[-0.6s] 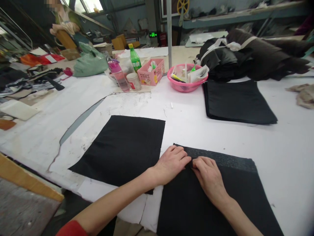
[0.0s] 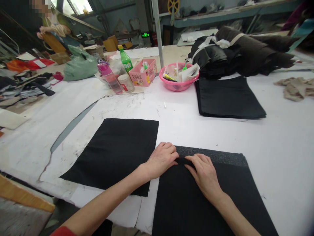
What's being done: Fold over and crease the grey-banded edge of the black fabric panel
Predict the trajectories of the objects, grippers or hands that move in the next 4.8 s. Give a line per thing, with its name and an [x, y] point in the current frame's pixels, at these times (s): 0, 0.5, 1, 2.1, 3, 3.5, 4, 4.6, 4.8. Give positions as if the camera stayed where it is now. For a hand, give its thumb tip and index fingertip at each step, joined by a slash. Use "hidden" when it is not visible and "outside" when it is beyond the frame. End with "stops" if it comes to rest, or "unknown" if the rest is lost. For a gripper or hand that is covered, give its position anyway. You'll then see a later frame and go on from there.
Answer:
black fabric panel with grey-banded edge: [211, 200] [210, 200] [207, 192] [206, 181] [207, 183] [208, 183] [209, 185] [211, 191] [212, 192]
left hand: [177, 164]/[177, 157] [178, 162]/[173, 160] [177, 161]/[174, 158] [166, 156]/[169, 156] [166, 156]/[168, 156] [166, 157]/[169, 156] [164, 158]/[169, 155] [170, 162]/[175, 156] [169, 162]/[175, 155]
right hand: [187, 164]/[187, 160] [260, 170]/[272, 177] [181, 159]/[178, 156] [185, 157]/[175, 155] [185, 157]/[175, 154] [185, 157]/[175, 155] [183, 158]/[176, 155] [183, 159]/[177, 156] [187, 159]/[180, 157]

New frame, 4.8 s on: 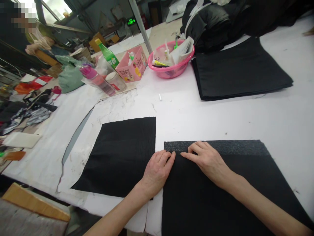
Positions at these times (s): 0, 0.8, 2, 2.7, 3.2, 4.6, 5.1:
left hand: [170, 162]/[176, 153] [175, 163]/[183, 155] [185, 162]/[197, 155] [196, 162]/[208, 155] [202, 162]/[215, 155] [222, 163]/[236, 157] [227, 163]/[244, 156]
right hand: [190, 156]/[183, 154] [202, 155]/[192, 155] [218, 157]/[206, 154] [229, 157]/[216, 155] [235, 158]/[222, 155] [258, 161]/[243, 155] [274, 161]/[254, 156]

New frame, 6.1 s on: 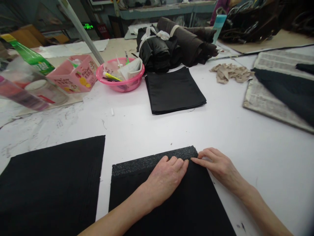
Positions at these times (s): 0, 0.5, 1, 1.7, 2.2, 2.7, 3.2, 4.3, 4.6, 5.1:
black fabric panel with grey-banded edge: [163, 205] [161, 203] [161, 205] [162, 205] [162, 206] [162, 205] [162, 205] [162, 207] [162, 209] [162, 211]
left hand: [180, 170]/[188, 161] [185, 170]/[191, 161] [185, 171]/[192, 160] [188, 170]/[194, 161] [190, 170]/[195, 161] [189, 173]/[196, 162] [188, 175]/[195, 162] [189, 172]/[194, 162] [188, 171]/[194, 162] [186, 174]/[191, 163]
right hand: [203, 161]/[192, 159] [206, 160]/[196, 157] [204, 161]/[198, 160] [208, 161]/[201, 159] [208, 162]/[200, 160] [210, 164]/[201, 159] [208, 164]/[199, 159] [212, 167]/[201, 159] [211, 167]/[199, 158] [213, 167]/[203, 157]

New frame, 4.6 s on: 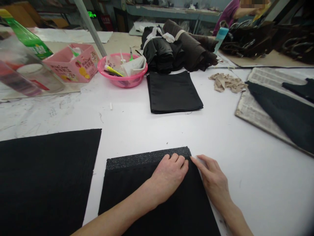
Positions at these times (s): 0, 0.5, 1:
left hand: [181, 169]/[187, 161] [179, 171]/[185, 162] [161, 184]/[166, 171]
right hand: [202, 167]/[192, 158] [204, 167]/[196, 158] [184, 163]/[186, 161]

